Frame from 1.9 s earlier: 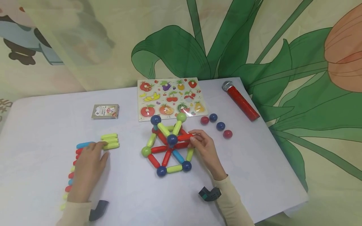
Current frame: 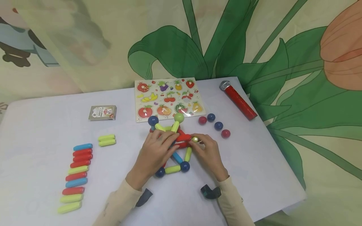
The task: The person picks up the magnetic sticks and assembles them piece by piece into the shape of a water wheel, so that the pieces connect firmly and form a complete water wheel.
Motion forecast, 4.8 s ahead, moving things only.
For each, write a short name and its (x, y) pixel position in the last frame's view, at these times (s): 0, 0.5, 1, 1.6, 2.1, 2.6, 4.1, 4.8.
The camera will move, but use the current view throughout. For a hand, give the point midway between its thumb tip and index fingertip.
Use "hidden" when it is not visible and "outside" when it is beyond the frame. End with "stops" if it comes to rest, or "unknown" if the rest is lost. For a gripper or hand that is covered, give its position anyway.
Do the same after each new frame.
lime green magnetic stick: (107, 143) (107, 143) (107, 143) (107, 143) (107, 143) (107, 143) (110, 142) (131, 144)
red magnetic ball: (226, 134) (226, 134) (226, 134) (207, 133) (197, 135) (196, 135) (193, 118) (193, 119)
red magnetic stick: (184, 137) (185, 137) (185, 138) (185, 138) (186, 137) (186, 137) (185, 126) (184, 126)
left hand: (177, 142) (180, 141) (181, 141) (180, 141) (180, 141) (181, 140) (112, 144) (129, 148)
right hand: (189, 140) (189, 139) (223, 130) (205, 133) (195, 133) (193, 133) (195, 148) (194, 148)

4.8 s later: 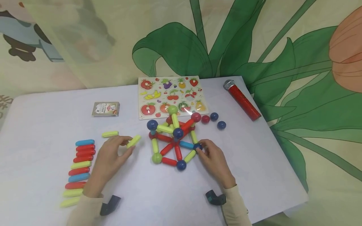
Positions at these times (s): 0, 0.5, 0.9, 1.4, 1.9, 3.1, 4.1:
lime green magnetic stick: (134, 142) (169, 142) stops
lime green magnetic stick: (110, 134) (110, 134) (110, 134) (110, 134) (112, 134) (157, 157) (157, 157)
dark blue magnetic ball: (222, 125) (222, 125) (222, 125) (222, 125) (222, 125) (221, 125) (166, 160)
left hand: (131, 145) (167, 145) (168, 145) (166, 145) (109, 135) (157, 160) (157, 159)
right hand: (197, 147) (197, 147) (197, 147) (197, 147) (197, 147) (217, 128) (165, 162)

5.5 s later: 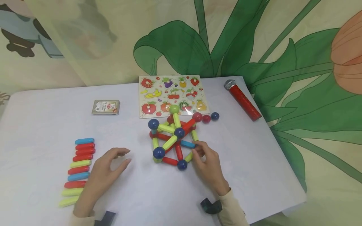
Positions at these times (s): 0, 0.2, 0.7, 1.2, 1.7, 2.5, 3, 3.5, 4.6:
lime green magnetic stick: (69, 202) (69, 202) (70, 203) (89, 192) (141, 139) (156, 138) stops
lime green magnetic stick: (72, 192) (72, 192) (72, 192) (72, 192) (72, 192) (72, 192) (72, 192) hidden (102, 160)
left hand: (130, 157) (111, 165) (75, 200) (95, 186) (138, 138) (155, 135) (150, 134) (104, 163) (95, 161)
right hand: (191, 148) (197, 148) (198, 151) (198, 151) (198, 151) (198, 151) (198, 151) (198, 152) (179, 165)

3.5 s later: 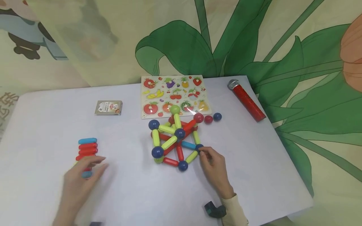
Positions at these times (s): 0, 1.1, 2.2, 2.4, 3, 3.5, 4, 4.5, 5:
lime green magnetic stick: (169, 143) (169, 143) (187, 153) stops
red magnetic ball: (199, 118) (199, 118) (181, 114) stops
dark blue magnetic ball: (157, 152) (157, 152) (190, 168) stops
lime green magnetic stick: (156, 138) (156, 138) (176, 163) stops
lime green magnetic stick: hidden (102, 160) (155, 151) (151, 144) (156, 142) (160, 142) stops
red magnetic stick: (189, 126) (189, 126) (183, 126) stops
left hand: (105, 163) (97, 161) (151, 152) (149, 147) (153, 143) (156, 145) (164, 155) (162, 157) (73, 173)
right hand: (199, 153) (179, 165) (202, 156) stops

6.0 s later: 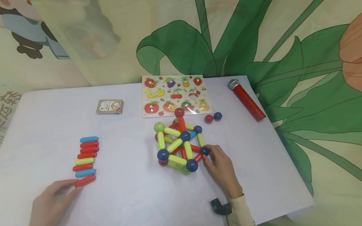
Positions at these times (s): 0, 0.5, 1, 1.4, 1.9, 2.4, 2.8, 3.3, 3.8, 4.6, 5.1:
magnetic water wheel assembly: (182, 142) (182, 142) (181, 142) (181, 142) (181, 142) (181, 142) (180, 143) (177, 146) (174, 149) (172, 147) (169, 148)
lime green magnetic stick: (188, 150) (188, 150) (188, 150) (188, 150) (188, 150) (188, 150) (187, 151) (191, 144) (189, 140) (187, 139) (186, 159)
red magnetic ball: (179, 112) (179, 112) (179, 112) (179, 112) (179, 112) (179, 112) (179, 113) (157, 122) (146, 140) (144, 139) (137, 162)
dark blue magnetic ball: (192, 165) (192, 165) (192, 165) (192, 165) (192, 165) (192, 165) (190, 167) (203, 152) (202, 141) (201, 138) (201, 158)
lime green magnetic stick: (178, 160) (178, 160) (178, 160) (178, 160) (178, 160) (178, 160) (175, 162) (191, 159) (196, 152) (195, 152) (192, 167)
lime green magnetic stick: (161, 141) (161, 141) (161, 141) (161, 141) (161, 141) (161, 141) (160, 142) (165, 157) (175, 166) (174, 166) (170, 176)
red magnetic stick: (85, 181) (109, 148) (160, 115) (168, 117) (170, 120) (169, 120) (168, 120) (155, 135) (153, 153) (151, 152) (147, 170)
red magnetic stick: (182, 124) (182, 124) (182, 124) (182, 124) (182, 124) (182, 124) (181, 125) (168, 129) (161, 140) (159, 140) (154, 161)
left hand: (75, 186) (104, 154) (155, 121) (161, 121) (163, 125) (155, 124) (156, 136) (152, 155) (148, 149) (148, 141) (147, 136)
right hand: (202, 153) (202, 153) (202, 153) (202, 153) (202, 153) (202, 153) (191, 170) (197, 160) (193, 146) (189, 138) (186, 133)

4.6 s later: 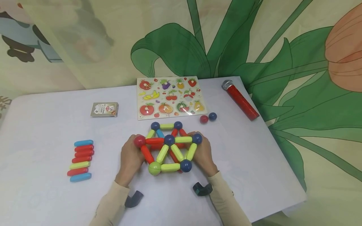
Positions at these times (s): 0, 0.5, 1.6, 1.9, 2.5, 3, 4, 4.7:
magnetic water wheel assembly: (169, 148) (165, 149) (165, 162) stops
lime green magnetic stick: hidden (135, 151) (135, 169) stops
lime green magnetic stick: (183, 139) (182, 160) (183, 176) stops
lime green magnetic stick: hidden (194, 146) (193, 158) stops
red magnetic ball: (140, 141) (134, 164) (134, 187) (134, 187) (134, 187) (134, 187) hidden hidden
dark blue magnetic ball: (197, 138) (197, 158) (197, 173) stops
lime green magnetic stick: (191, 152) (188, 167) hidden hidden hidden hidden hidden hidden
lime green magnetic stick: (170, 167) (167, 177) hidden hidden hidden hidden hidden hidden
red magnetic stick: (147, 154) (143, 171) hidden hidden hidden hidden hidden hidden
light blue magnetic stick: (80, 177) (80, 177) (82, 177) (82, 178) (82, 179) (83, 182) (160, 177) (163, 179)
red magnetic stick: (155, 141) (151, 163) (151, 184) stops
left hand: (144, 143) (143, 138) (76, 185) (77, 184) (78, 183) (82, 182) (160, 179) (164, 180)
right hand: (185, 138) (182, 133) (196, 145) stops

